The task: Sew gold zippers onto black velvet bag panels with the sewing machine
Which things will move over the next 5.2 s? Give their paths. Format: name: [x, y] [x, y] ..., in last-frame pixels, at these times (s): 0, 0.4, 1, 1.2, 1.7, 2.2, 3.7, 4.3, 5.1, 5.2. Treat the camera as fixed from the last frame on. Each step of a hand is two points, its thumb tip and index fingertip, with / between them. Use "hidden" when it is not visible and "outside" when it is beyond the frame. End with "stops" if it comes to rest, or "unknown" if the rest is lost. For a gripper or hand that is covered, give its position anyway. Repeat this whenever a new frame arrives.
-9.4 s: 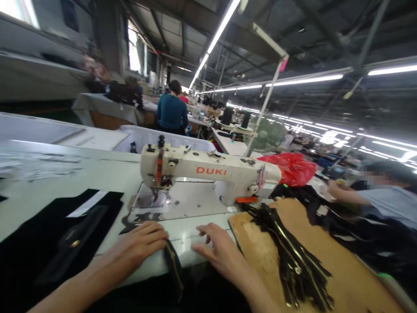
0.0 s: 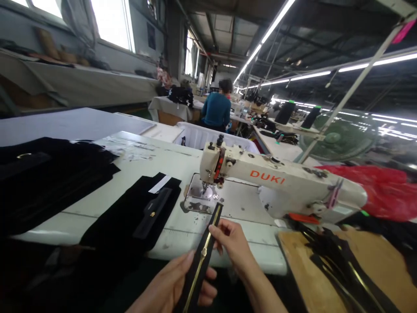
gold zipper on black tape: [203, 255] [212, 226] [208, 199] [209, 215] [206, 219] stops
black velvet bag panel with white label: [134, 222] [134, 222] [180, 221] [182, 218] [178, 214] [180, 209] [174, 219] [174, 220] [174, 216] [175, 214]
left hand: [200, 252]/[213, 258] [180, 227]/[183, 230] [196, 188]/[196, 187] [198, 204]/[202, 188] [195, 220]/[207, 201] [198, 218]/[208, 196] [201, 234]/[207, 206] [203, 243]/[208, 206] [198, 250]/[207, 203] [197, 250]/[207, 203]
right hand: [210, 224]/[213, 236] [212, 209]/[215, 200] [210, 213]/[204, 201] [211, 216]/[204, 200] [206, 214]/[205, 201] [206, 209]/[205, 195] stops

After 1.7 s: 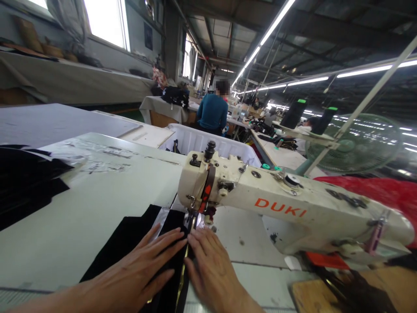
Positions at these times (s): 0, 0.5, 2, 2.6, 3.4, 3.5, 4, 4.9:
black velvet bag panel with white label: [140, 265] [146, 254] [132, 276] [131, 279] [132, 271] [134, 267] [129, 286] [134, 271]
left hand: [167, 272]/[187, 241] [174, 266]/[191, 230] [174, 303]/[189, 246] outside/[189, 245] outside/[189, 243] outside/[187, 243] outside/[190, 243] outside/[188, 241]
right hand: [187, 260]/[186, 236] [188, 249]/[188, 225] [186, 251]/[188, 226] [185, 252]/[187, 227] stops

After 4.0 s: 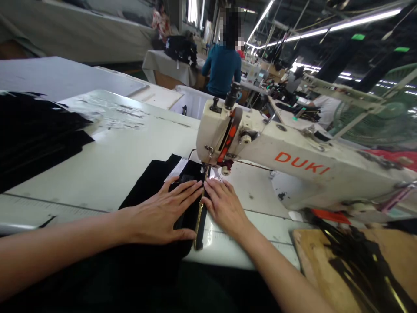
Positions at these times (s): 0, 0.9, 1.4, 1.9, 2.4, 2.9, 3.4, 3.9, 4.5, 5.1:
gold zipper on black tape: [201, 211] [201, 209] [201, 211] [201, 204] [202, 203] [203, 202] [205, 200] [205, 203] [205, 202] [204, 196]
black velvet bag panel with white label: [160, 213] [161, 204] [162, 202] [163, 194] [164, 191] [164, 197] [159, 201] [159, 199] [157, 200] [153, 200]
left hand: [196, 235]/[206, 191] [192, 241]/[205, 189] [188, 244]/[206, 188] [190, 234]/[207, 185] [189, 230]/[207, 182] [193, 228]/[206, 188] [192, 244]/[204, 218] [178, 234]/[195, 223] [168, 240]/[199, 237] [190, 238]/[196, 241]
right hand: [202, 197]/[202, 183] [203, 197]/[202, 181] [203, 196]/[201, 180] [203, 190]/[203, 176] [206, 190]/[203, 175] [211, 190]/[204, 178] [222, 216]/[212, 203] [209, 243]/[194, 223] [208, 245]/[195, 229] [207, 200]/[203, 194]

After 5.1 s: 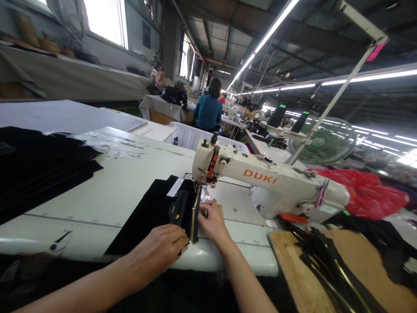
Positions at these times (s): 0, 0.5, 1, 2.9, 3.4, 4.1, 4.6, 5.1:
gold zipper on black tape: [195, 211] [196, 209] [198, 213] hidden hidden [199, 192] stops
black velvet bag panel with white label: [156, 213] [158, 211] [159, 213] hidden hidden [169, 189] [172, 181] [171, 179]
left hand: [186, 244]/[190, 247] [185, 239]/[189, 240] [179, 245]/[188, 234] unknown
right hand: [199, 215]/[195, 210] [201, 214]/[197, 214] [200, 253]/[197, 255] unknown

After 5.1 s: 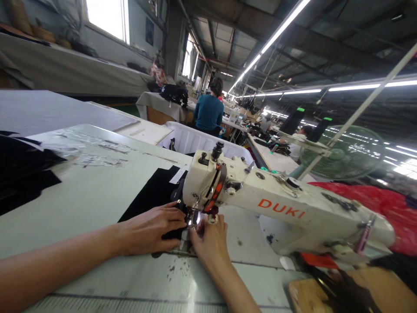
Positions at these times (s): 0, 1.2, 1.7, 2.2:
right hand: [196, 230]/[197, 228] [199, 209]/[198, 209] unknown

